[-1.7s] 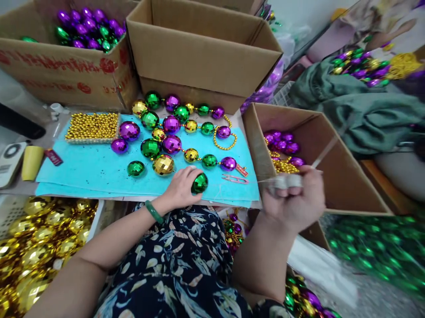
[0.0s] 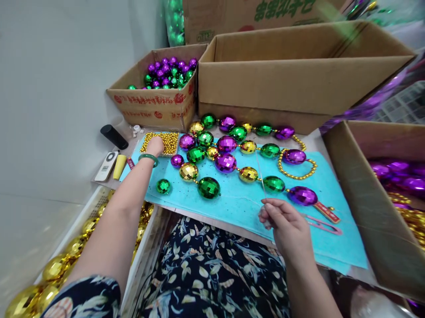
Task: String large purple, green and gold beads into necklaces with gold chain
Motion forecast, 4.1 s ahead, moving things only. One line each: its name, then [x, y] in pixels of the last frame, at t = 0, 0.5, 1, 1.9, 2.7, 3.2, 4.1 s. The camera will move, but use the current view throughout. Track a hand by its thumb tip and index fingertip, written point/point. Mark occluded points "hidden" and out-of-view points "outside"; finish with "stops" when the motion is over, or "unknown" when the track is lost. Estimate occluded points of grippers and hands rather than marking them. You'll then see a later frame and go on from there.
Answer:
large purple faceted bead: [188, 142] [188, 142] [188, 142] [189, 141] [198, 142] [203, 152] [239, 200]
long needle with thread: [262, 181] [232, 195] [215, 193] [226, 184] [227, 177] [234, 188] hidden
small gold spacer bead: hidden [192, 163] [194, 173] [235, 200] [242, 198] [249, 208] hidden
left hand: [165, 147]/[165, 146] [189, 156]/[189, 153] [188, 162]/[187, 159] [187, 147]/[192, 137] [189, 135]/[199, 136] [195, 148]/[203, 144] [239, 188]/[248, 187]
right hand: [265, 204]/[263, 202] [243, 209]/[240, 209] [234, 212]/[230, 213] [238, 204]/[234, 204] [248, 204]/[241, 204] [256, 215]/[248, 215] [245, 210]/[243, 209]

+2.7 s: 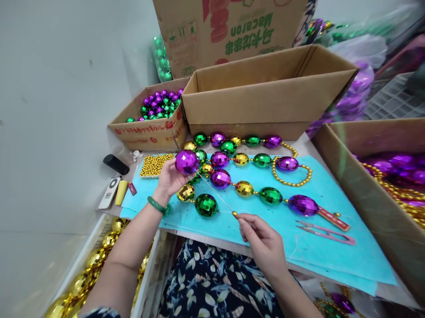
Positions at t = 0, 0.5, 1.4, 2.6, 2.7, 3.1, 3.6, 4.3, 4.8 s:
large purple faceted bead: [187, 163] [191, 171] [230, 215] [225, 206] [222, 205] [225, 209] stops
long needle with thread: [218, 193] [224, 204] hidden hidden hidden [274, 177] [254, 196] [210, 201] [216, 206]
small gold spacer bead: [234, 214] [241, 224] hidden hidden hidden hidden hidden hidden hidden
small gold spacer bead: hidden hidden hidden hidden hidden hidden hidden [187, 177] [218, 195]
left hand: [177, 158]/[188, 157] [182, 170]/[190, 164] [226, 204]/[235, 202] [241, 229]/[243, 223] [233, 219]/[233, 210] [167, 169]/[167, 164] [168, 165]/[168, 164] [186, 176]/[187, 176] [181, 186]/[184, 180]
right hand: [240, 219]/[235, 220] [248, 230]/[242, 231] [240, 226]/[239, 226] unknown

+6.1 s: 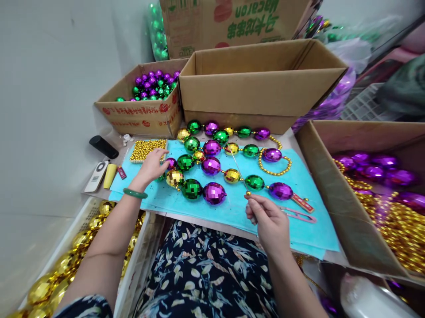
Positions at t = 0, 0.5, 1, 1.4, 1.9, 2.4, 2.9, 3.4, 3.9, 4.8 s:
medium gold faceted bead: [199, 156] [198, 154] [198, 151] [197, 157] [227, 193] [234, 190] [216, 190] [217, 193] [245, 201] hidden
medium green faceted bead: [161, 176] [161, 176] [161, 176] [161, 176] [161, 176] [161, 176] [161, 176] [161, 176] [161, 176] [156, 168]
long needle with thread: [238, 169] [246, 173] [222, 181] [222, 185] [214, 180] [208, 176] [201, 172] [203, 176] [206, 177] [213, 178]
small gold spacer bead: [248, 194] [255, 198] [239, 204] [238, 206] [236, 206] [231, 204] [227, 202] [227, 204] hidden hidden
left hand: [170, 162]/[171, 153] [202, 158]/[207, 154] [190, 144]/[201, 149] [192, 153]/[199, 152] [220, 205]/[230, 177] [165, 151]/[161, 152] [183, 148]/[180, 149] [191, 155]/[188, 153] [233, 171]/[229, 175] [160, 168]/[160, 163]
right hand: [250, 200]/[246, 198] [257, 203]/[252, 201] [243, 209]/[237, 208] [242, 211]/[236, 210] [237, 207]/[236, 212] [241, 203]/[239, 206] [228, 203]/[226, 207] [229, 206]/[227, 210] [244, 200]/[250, 188] [230, 202]/[228, 203]

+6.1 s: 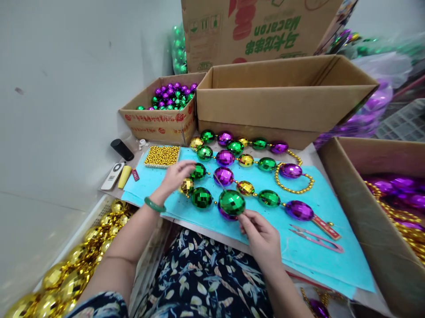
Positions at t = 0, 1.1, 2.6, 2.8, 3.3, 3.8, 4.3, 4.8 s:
medium green faceted bead: [231, 203] [222, 204] [225, 207] [219, 209] [221, 211] [227, 209] [231, 210] [260, 212]
medium purple faceted bead: hidden hidden [182, 165] [185, 169] [190, 172] [206, 182] [216, 189] [257, 198]
long needle with thread: [220, 183] [206, 182] [208, 183] hidden hidden hidden hidden hidden
small gold spacer bead: hidden [194, 166] [215, 193] [209, 198] [211, 199] [216, 197] hidden hidden
left hand: [192, 168]/[196, 164] [192, 163]/[194, 164] [187, 170]/[183, 157] [192, 176]/[186, 161] [196, 179]/[190, 164] [198, 181]/[194, 164] [225, 195]/[221, 177] [280, 180]/[287, 181]
right hand: [239, 215]/[236, 216] [231, 216]/[229, 218] [234, 218]/[232, 220] [228, 220]/[226, 222] [230, 223]/[228, 225] [235, 222]/[232, 224] [239, 222]/[237, 223] [278, 218]/[277, 210]

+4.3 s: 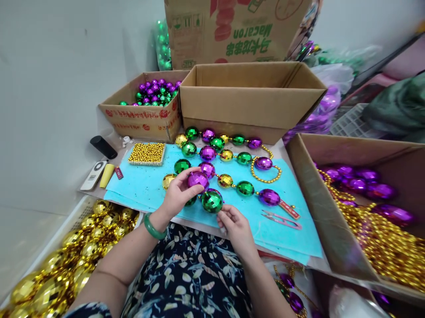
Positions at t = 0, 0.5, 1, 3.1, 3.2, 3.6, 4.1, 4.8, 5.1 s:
large purple faceted bead: [215, 199] [215, 199] [215, 199] hidden [148, 184] [149, 190] stops
medium gold faceted bead: [238, 214] [238, 214] [238, 214] [238, 214] [238, 214] [205, 201] [165, 176] stops
medium green faceted bead: [212, 201] [237, 200] hidden [229, 204] [229, 204] [202, 193] [174, 181] [177, 183] [177, 183]
medium purple faceted bead: [198, 182] [234, 187] [244, 200] [252, 208] [252, 208] [245, 213] [218, 202] [190, 190] [190, 190]
long needle with thread: hidden hidden hidden hidden hidden hidden [340, 160] [306, 176] hidden
left hand: [204, 186]/[201, 170] [249, 168]/[254, 169] [309, 135]/[315, 139] [163, 201]/[167, 184] [175, 204]/[178, 186] [258, 225]/[257, 212] [198, 195]/[202, 185] [241, 220]/[244, 223] [210, 207]/[211, 208]
right hand: [218, 210]/[217, 212] [251, 203]/[250, 197] [262, 196]/[258, 197] unknown

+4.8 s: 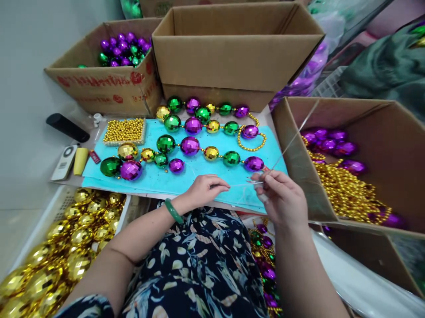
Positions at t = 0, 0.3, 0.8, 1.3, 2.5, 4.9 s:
left hand: [228, 188]/[231, 190] [197, 180]/[199, 181] [193, 177]/[195, 169] [219, 184]/[219, 178] [224, 193]/[225, 191] unknown
right hand: [262, 176]/[263, 178] [265, 176]/[262, 177] [283, 181]/[274, 176] [304, 184]/[298, 186] outside unknown

